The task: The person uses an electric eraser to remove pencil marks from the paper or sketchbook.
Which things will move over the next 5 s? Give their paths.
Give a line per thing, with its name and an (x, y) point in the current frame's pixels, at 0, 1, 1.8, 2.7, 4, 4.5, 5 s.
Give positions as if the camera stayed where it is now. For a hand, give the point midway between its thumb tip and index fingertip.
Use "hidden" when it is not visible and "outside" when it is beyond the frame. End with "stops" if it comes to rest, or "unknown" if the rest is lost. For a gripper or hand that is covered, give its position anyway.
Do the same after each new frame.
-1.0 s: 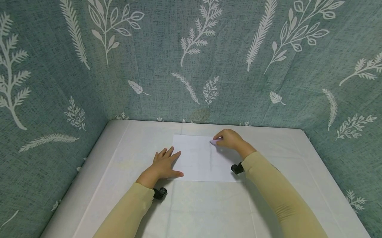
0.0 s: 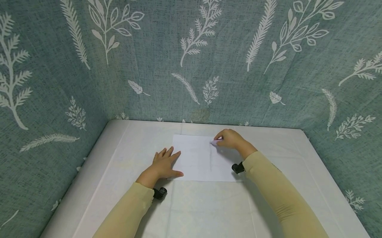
lavender electric eraser: (217, 141) (217, 143) (217, 142) (219, 144) (249, 156) (257, 160) (257, 162)
right hand: (210, 142) (210, 144) (210, 142) (212, 144) (241, 155) (248, 159) (249, 160)

